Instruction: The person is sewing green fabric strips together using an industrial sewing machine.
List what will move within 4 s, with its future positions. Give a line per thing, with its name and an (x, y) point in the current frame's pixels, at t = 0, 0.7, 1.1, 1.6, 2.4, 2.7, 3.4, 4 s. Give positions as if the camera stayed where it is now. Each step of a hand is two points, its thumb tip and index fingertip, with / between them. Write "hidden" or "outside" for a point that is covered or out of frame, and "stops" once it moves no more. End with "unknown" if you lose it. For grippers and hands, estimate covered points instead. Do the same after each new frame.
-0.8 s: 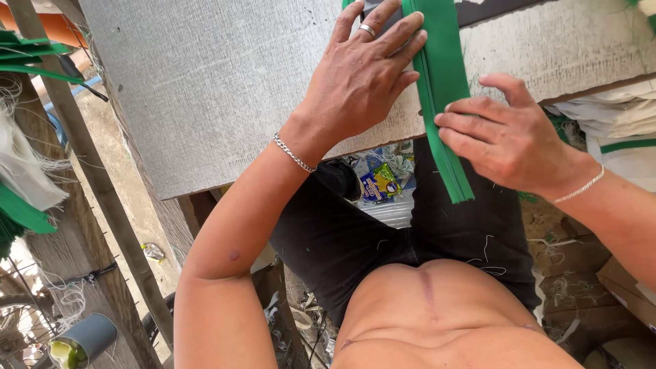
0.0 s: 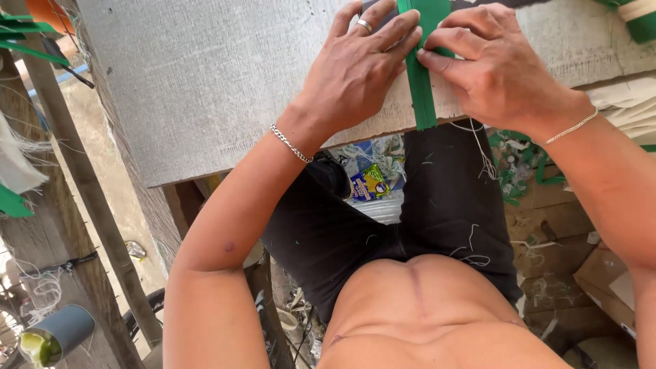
green zipper with fabric strip: (424, 49) (412, 24) (413, 16) (408, 10) (413, 15) (410, 14) (411, 9) (408, 5)
left hand: (405, 60)/(418, 31) (396, 36)/(411, 5) (404, 16)/outside outside/(392, 10) outside outside outside (413, 10)/outside
right hand: (426, 70)/(419, 56) (435, 29)/(415, 19) unknown

